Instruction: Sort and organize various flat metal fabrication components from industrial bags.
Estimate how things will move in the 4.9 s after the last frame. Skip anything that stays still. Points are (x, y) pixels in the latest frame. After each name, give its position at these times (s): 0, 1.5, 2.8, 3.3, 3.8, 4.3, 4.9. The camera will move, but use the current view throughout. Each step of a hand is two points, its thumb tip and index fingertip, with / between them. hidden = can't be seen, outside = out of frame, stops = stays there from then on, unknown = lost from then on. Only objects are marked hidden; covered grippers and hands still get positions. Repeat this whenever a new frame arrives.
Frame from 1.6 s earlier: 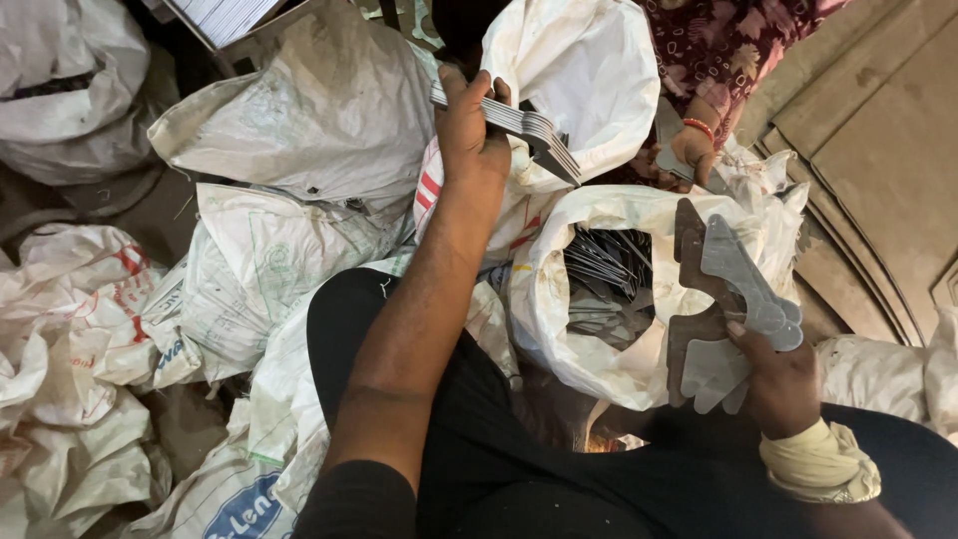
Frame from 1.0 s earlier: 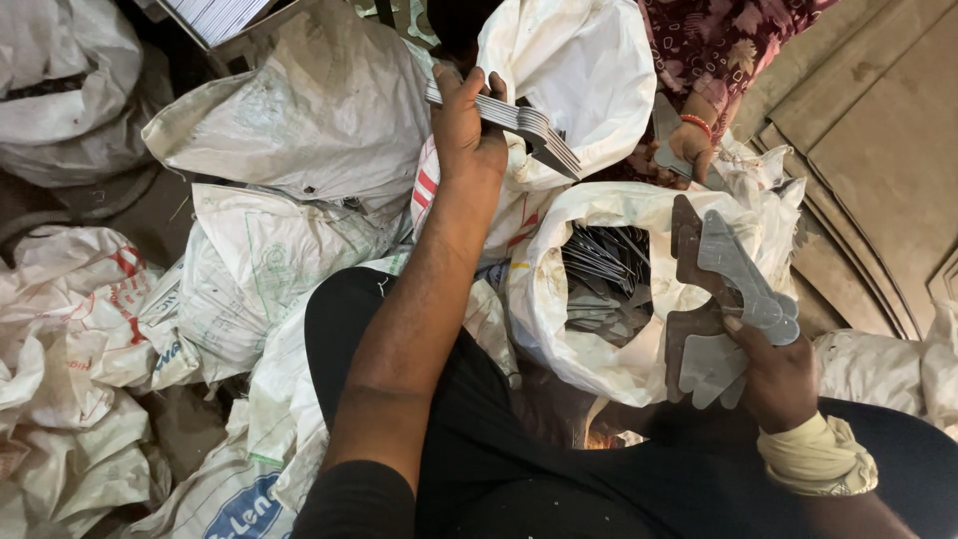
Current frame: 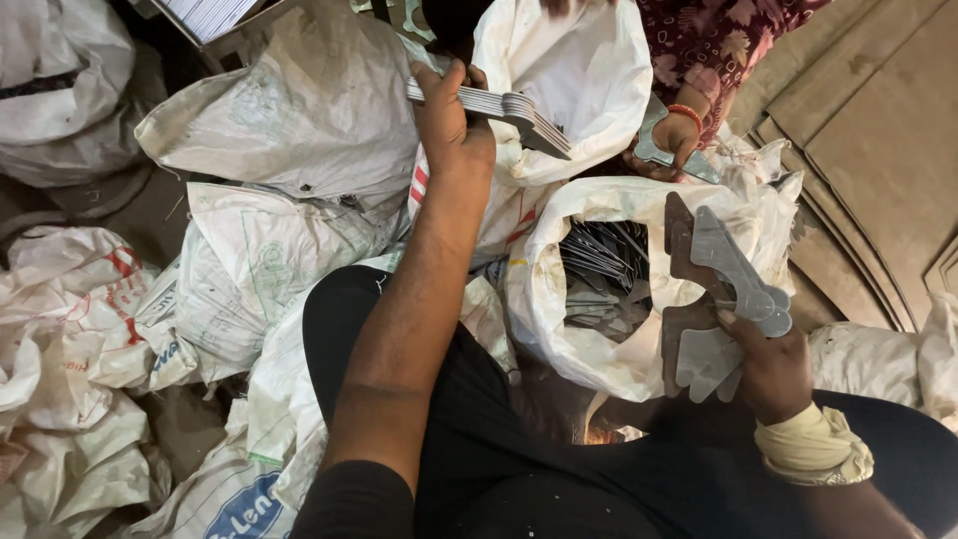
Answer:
bunch of grey and brown metal plates: (717, 292) (680, 297) (644, 318) (646, 318) (639, 334) stops
left hand: (459, 64)/(436, 52) (630, 290)/(649, 250) (581, 271)/(630, 290) (607, 296)/(630, 253) (594, 270)/(652, 282) (610, 292)/(622, 252) (599, 275)/(620, 267)
right hand: (723, 320)/(717, 308) (700, 327)/(685, 305) (685, 322)/(709, 311) (790, 311)/(778, 310) (708, 365)/(668, 366) (718, 306)/(718, 294) (702, 312)/(707, 310)

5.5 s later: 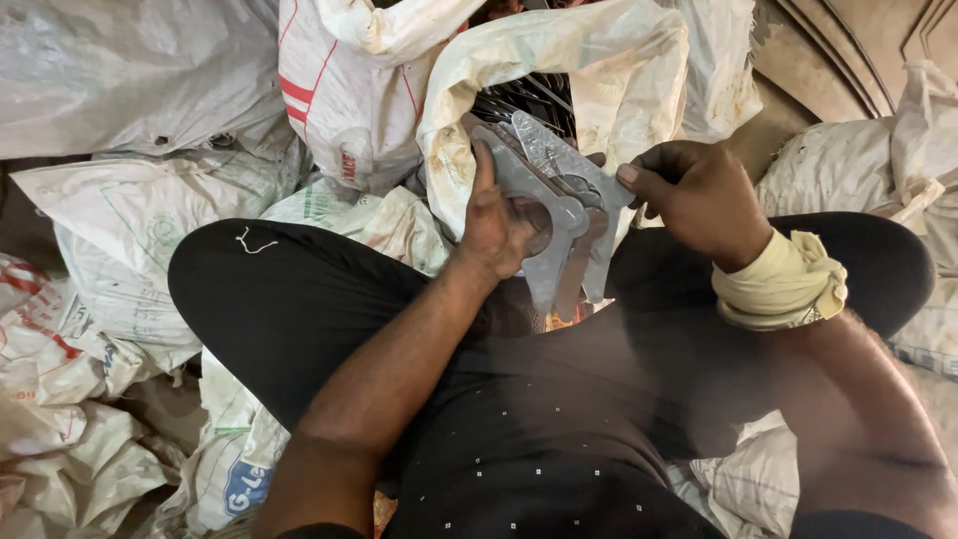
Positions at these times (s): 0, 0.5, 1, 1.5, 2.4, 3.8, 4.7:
bunch of grey and brown metal plates: (569, 207) (562, 210) (565, 205) (556, 209) (555, 207) (545, 204) (555, 184)
left hand: (485, 176)/(526, 141) (483, 176)/(536, 139) (499, 184)/(503, 130) (484, 148)/(554, 159) (477, 143)/(572, 143) (471, 136)/(573, 146) (560, 180)/(541, 152)
right hand: (625, 174)/(631, 184) (656, 160)/(663, 176) (628, 175)/(633, 177) (656, 150)/(660, 160) (601, 239)/(588, 220) (619, 222)/(573, 210) (577, 235)/(557, 209)

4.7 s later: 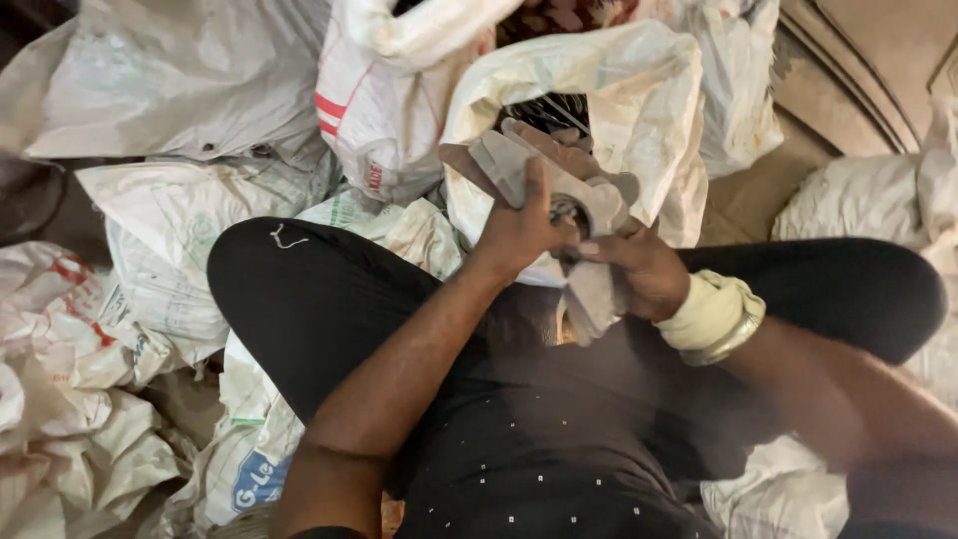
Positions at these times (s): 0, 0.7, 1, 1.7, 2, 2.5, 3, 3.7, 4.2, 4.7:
bunch of grey and brown metal plates: (566, 202) (526, 230) (524, 224) (516, 212) (524, 221) (563, 169) (554, 167) (517, 183) (562, 215) (534, 193)
left hand: (571, 199)/(554, 174) (517, 153)/(514, 134) (523, 149)/(516, 105) (477, 142)/(521, 91) (523, 168)/(514, 114) (547, 228)/(551, 171) (510, 219)/(575, 173) (498, 165)/(532, 180) (556, 204)/(579, 214) (531, 169)/(550, 196)
right hand: (585, 249)/(568, 225) (542, 284)/(551, 238) (518, 301)/(540, 234) (534, 293)/(541, 222) (533, 298)/(542, 235) (556, 248)/(575, 211) (568, 247)/(570, 213) (709, 155)/(705, 134) (611, 230)/(594, 214) (573, 215)/(590, 168)

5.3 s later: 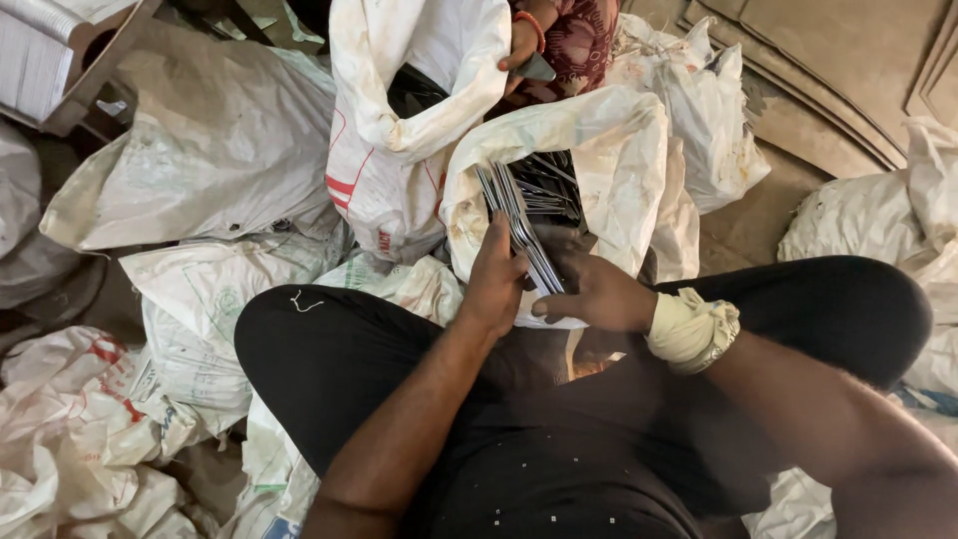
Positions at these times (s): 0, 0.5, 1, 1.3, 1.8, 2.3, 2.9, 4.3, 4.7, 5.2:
bunch of grey and brown metal plates: (518, 228) (535, 230) (557, 219) (487, 260) (472, 279) (502, 289) (511, 277) (367, 91) (345, 85) (317, 90)
left hand: (521, 250)/(544, 216) (541, 232)/(555, 233) (464, 185)/(489, 184) (473, 229)/(475, 182) (426, 212)/(439, 203) (470, 227)/(452, 197) (466, 216)/(469, 206) (299, 94)/(296, 108) (290, 93)/(285, 97) (273, 76)/(274, 85)
right hand: (538, 310)/(531, 268) (539, 311)/(551, 279) (549, 288)/(559, 268) (512, 326)/(513, 257) (515, 349)/(509, 299) (522, 340)/(522, 287) (524, 321)/(538, 301) (561, 260)/(571, 220) (580, 238)/(585, 223) (583, 237)/(584, 220)

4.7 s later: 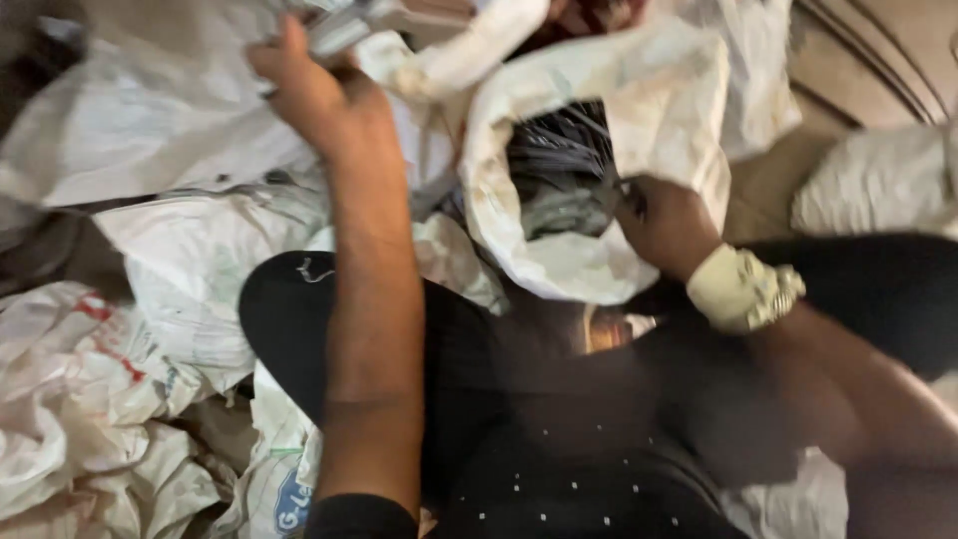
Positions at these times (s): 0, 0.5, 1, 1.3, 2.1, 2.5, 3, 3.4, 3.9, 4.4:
bunch of grey and brown metal plates: (352, 22) (319, 28) hidden hidden hidden hidden hidden hidden hidden hidden
left hand: (286, 31)/(280, 36) (266, 9)/(266, 20) unknown
right hand: (612, 211)/(618, 193) (615, 209)/(616, 190) (608, 214)/(615, 186) (650, 176)/(706, 105) (538, 213)/(522, 198) (530, 236)/(527, 229) (513, 234)/(509, 218) (509, 228)/(504, 207) (524, 234)/(505, 205) (535, 242)/(526, 223)

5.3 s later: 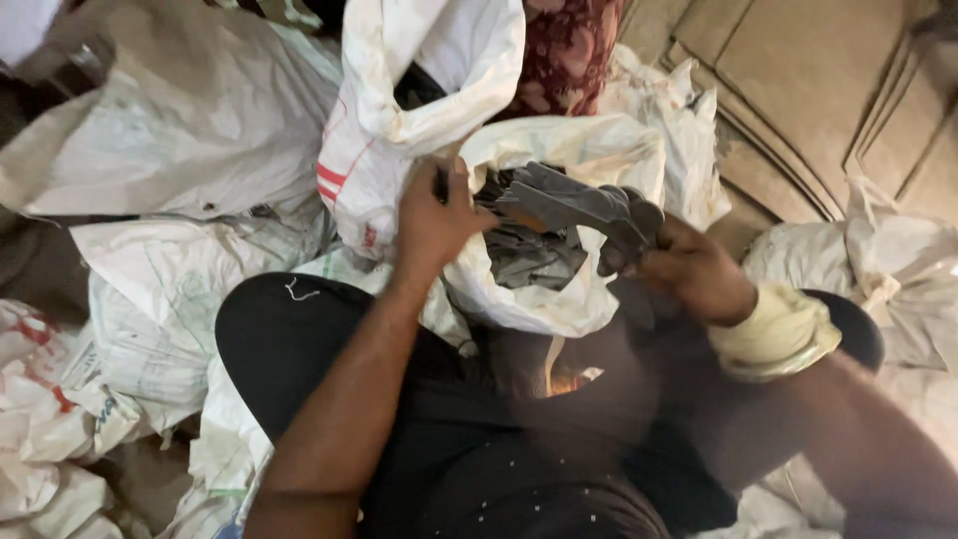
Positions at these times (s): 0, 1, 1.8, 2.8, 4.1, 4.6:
stack of grey angled metal plates: (587, 207) (542, 296) (538, 286) (564, 267) (559, 234) (470, 227)
left hand: (479, 181)/(458, 184) (531, 215)/(522, 202) (525, 219)/(532, 204) (534, 224)/(523, 199) (572, 264)/(581, 266) (455, 207)/(476, 208)
right hand: (635, 267)/(609, 235) (537, 336)/(529, 258) (535, 346)/(527, 284) (582, 313)/(570, 263) (571, 282)/(586, 238) (569, 244)/(575, 214)

